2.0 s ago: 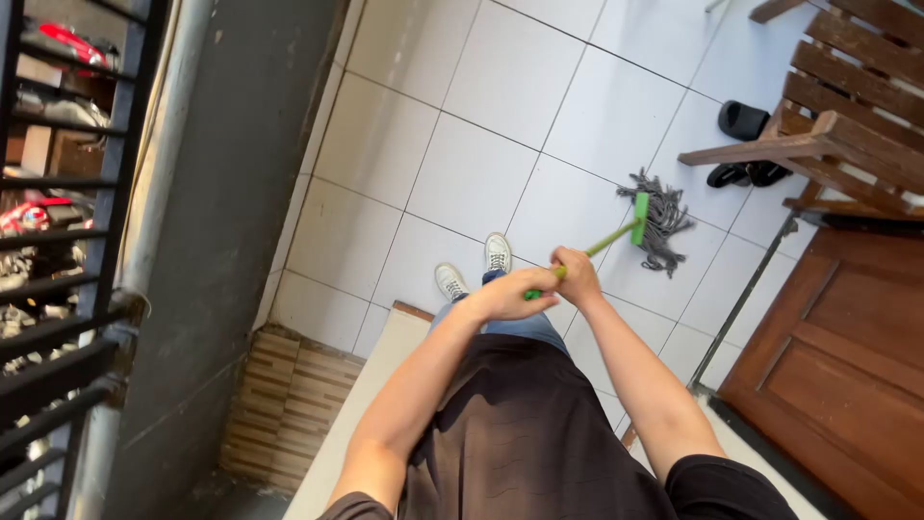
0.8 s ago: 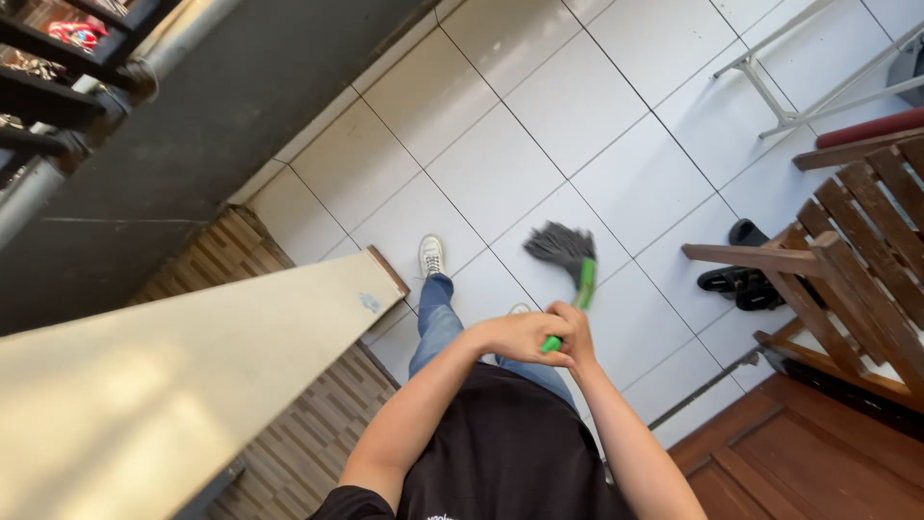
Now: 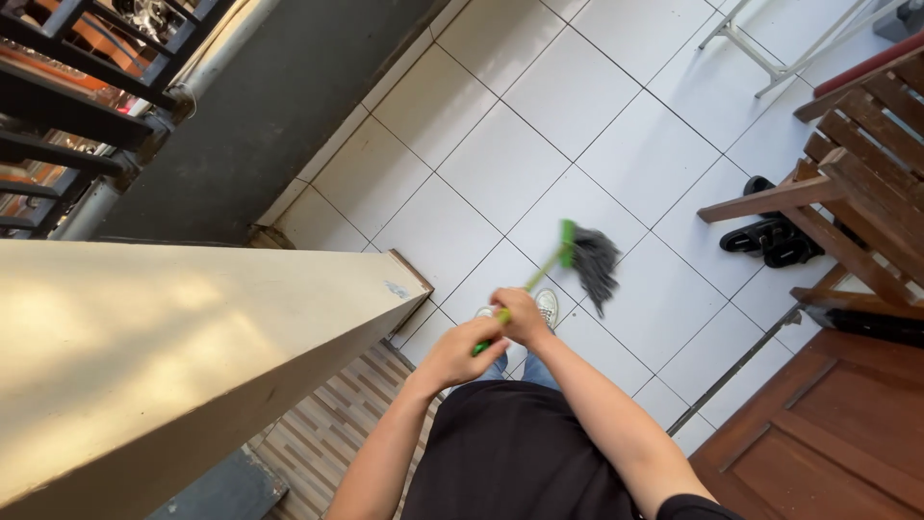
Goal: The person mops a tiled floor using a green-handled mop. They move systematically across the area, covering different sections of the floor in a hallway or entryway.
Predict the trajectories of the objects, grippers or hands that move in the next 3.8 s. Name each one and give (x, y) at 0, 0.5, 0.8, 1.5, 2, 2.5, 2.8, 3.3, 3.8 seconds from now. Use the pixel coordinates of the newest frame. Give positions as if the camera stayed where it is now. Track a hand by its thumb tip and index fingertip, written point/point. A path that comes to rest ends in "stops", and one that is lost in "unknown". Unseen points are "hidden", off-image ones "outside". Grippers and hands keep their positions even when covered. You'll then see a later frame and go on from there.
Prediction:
green-handled mop with gray strings: (546, 269) (531, 321) (634, 416) (493, 387) (490, 450) outside (476, 510) (374, 504) outside
left hand: (507, 345)/(498, 347) (510, 406)/(501, 405) (601, 487)/(595, 479) (435, 495)/(421, 494) outside outside outside outside outside
right hand: (490, 312)/(491, 303) (479, 362)/(484, 358) (562, 425)/(571, 420) (438, 402)/(439, 402) (438, 458)/(444, 453) outside (414, 505)/(413, 502) (331, 519)/(330, 513) outside

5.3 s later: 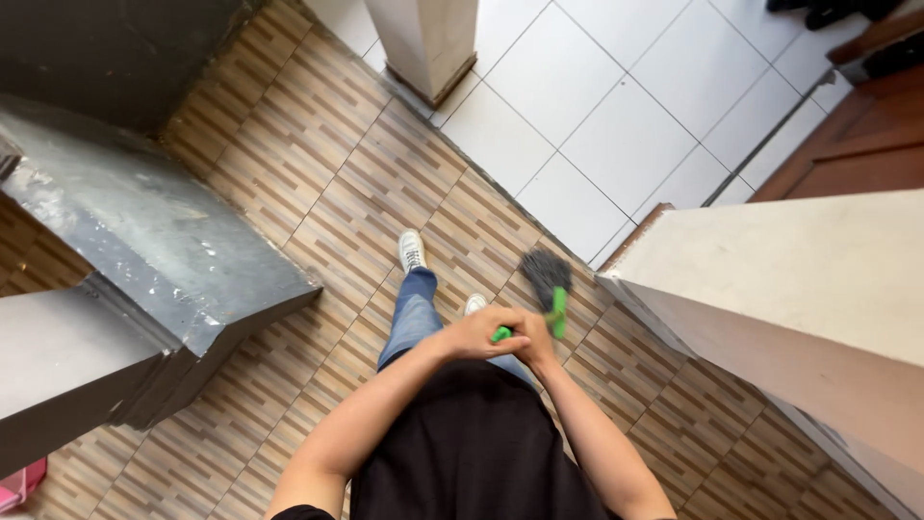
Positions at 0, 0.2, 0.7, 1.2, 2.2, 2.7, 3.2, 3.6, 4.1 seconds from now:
green-handled mop with gray strings: (549, 318) (609, 380) (503, 305) (341, 261) (560, 481) (310, 374) (386, 434) outside outside
left hand: (531, 342)/(518, 341) (575, 393)/(564, 383) (437, 349)/(429, 348) (316, 371)/(301, 376) (511, 499)/(500, 492) (261, 518)/(245, 517) outside outside outside
right hand: (500, 328)/(505, 328) (553, 368)/(557, 368) (427, 319)/(436, 313) (318, 317)/(319, 316) (509, 448)/(514, 440) (281, 415)/(280, 412) (348, 452)/(349, 444) outside/(483, 516) (425, 507)/(434, 500)

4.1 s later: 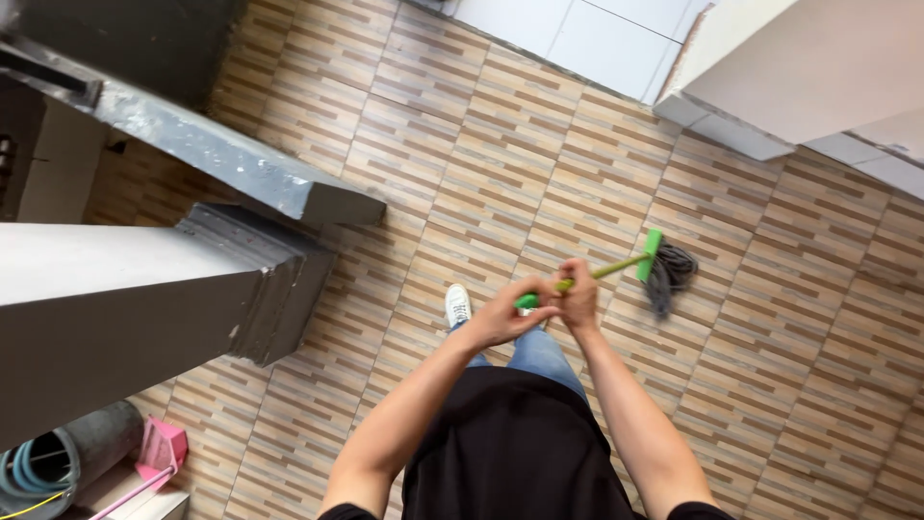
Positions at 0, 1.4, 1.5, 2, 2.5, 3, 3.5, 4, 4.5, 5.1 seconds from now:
green-handled mop with gray strings: (615, 267) (631, 412) (617, 408) (381, 364) (401, 395) (587, 459) (482, 473) (286, 472) outside outside
left hand: (558, 314)/(551, 307) (586, 464)/(592, 451) (565, 451)/(571, 437) (323, 459)/(327, 443) (403, 488)/(395, 483) outside/(566, 505) outside outside outside outside
right hand: (554, 280)/(561, 267) (585, 421)/(589, 412) (564, 405)/(572, 403) (337, 395)/(341, 383) (382, 436)/(392, 432) (548, 462)/(549, 452) (422, 462)/(420, 456) (282, 506)/(283, 499) outside outside

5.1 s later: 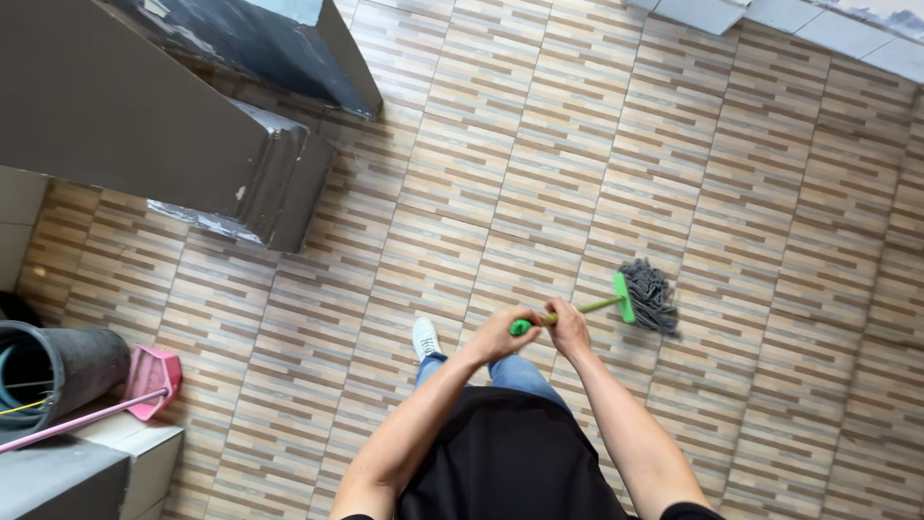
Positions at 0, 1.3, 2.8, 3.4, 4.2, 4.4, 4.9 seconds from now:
green-handled mop with gray strings: (593, 306) (581, 378) (477, 478) (532, 497) (260, 474) (357, 510) outside
left hand: (539, 332)/(543, 325) (547, 422)/(548, 413) outside outside outside outside outside
right hand: (542, 317)/(547, 308) (540, 385)/(543, 376) (436, 486)/(445, 475) (484, 480)/(481, 479) (269, 506)/(266, 502) outside outside

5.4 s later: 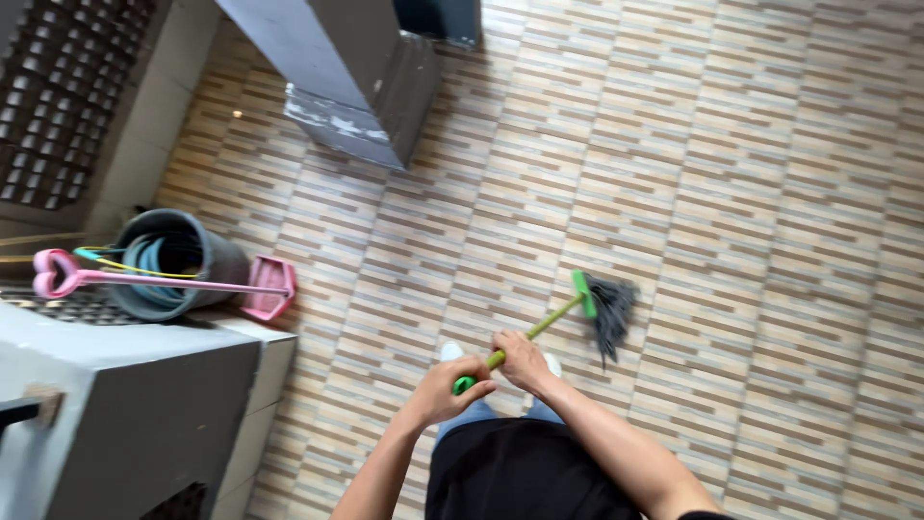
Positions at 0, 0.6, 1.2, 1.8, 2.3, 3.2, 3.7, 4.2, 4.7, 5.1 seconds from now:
green-handled mop with gray strings: (552, 318) (379, 300) (621, 409) (457, 392) (278, 400) outside (379, 473) (248, 463) outside outside
left hand: (495, 385)/(487, 388) (371, 384)/(370, 385) (583, 478)/(576, 468) (424, 477)/(411, 475) (285, 502)/(276, 505) outside outside outside outside outside
right hand: (495, 361)/(496, 352) (372, 359)/(370, 356) (576, 429)/(584, 431) (442, 424)/(440, 414) (296, 451)/(299, 446) outside/(550, 519) (354, 491)/(360, 490) (254, 502)/(261, 500) outside outside

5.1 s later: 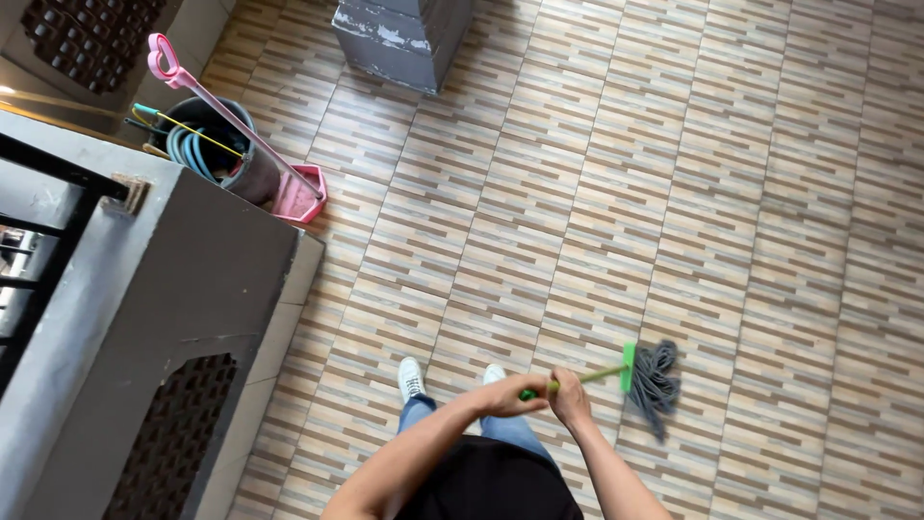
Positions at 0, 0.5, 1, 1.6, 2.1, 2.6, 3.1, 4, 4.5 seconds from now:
green-handled mop with gray strings: (598, 374) (347, 310) (431, 337) (624, 465) (367, 416) (316, 425) outside (208, 510) outside
left hand: (544, 404)/(548, 403) (311, 384)/(299, 393) (391, 406)/(384, 403) outside/(559, 516) outside outside outside outside outside
right hand: (547, 378)/(553, 386) (315, 354)/(321, 356) (386, 372)/(391, 366) (567, 468)/(578, 480) (317, 467)/(323, 469) (299, 473)/(297, 470) outside outside outside

